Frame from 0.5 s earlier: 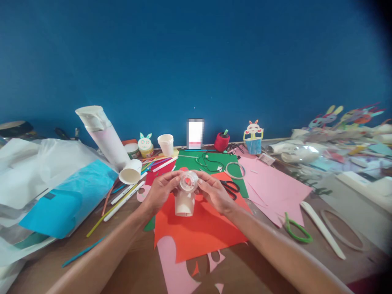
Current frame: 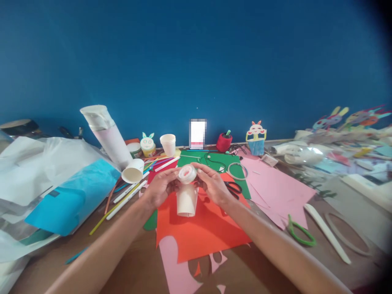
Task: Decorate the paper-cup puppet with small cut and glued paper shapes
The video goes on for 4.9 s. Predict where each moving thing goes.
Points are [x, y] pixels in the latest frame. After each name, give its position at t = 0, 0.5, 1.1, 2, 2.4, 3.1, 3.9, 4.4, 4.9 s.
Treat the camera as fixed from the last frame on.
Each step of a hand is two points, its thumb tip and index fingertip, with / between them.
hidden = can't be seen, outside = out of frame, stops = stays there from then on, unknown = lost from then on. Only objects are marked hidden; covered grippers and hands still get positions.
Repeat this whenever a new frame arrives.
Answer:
small roll of white tape: [187, 174] [174, 166] [173, 172] [178, 172] [180, 172] [181, 169] [179, 166] [180, 167] [178, 170]
left hand: [179, 174]/[184, 171] [168, 169]/[170, 167] [168, 170]/[170, 170] [173, 168]/[177, 174] [175, 170]/[178, 177] [174, 168]/[178, 172] [173, 168]/[177, 161] [176, 170]/[174, 164] [178, 174]/[178, 166]
right hand: [198, 171]/[193, 165] [191, 162]/[187, 161] [182, 174]/[176, 167] [184, 172]/[182, 170] [183, 172]/[182, 172] [188, 166]/[186, 166] [186, 168]/[185, 166] [189, 168]/[186, 166] [187, 171]/[183, 169]

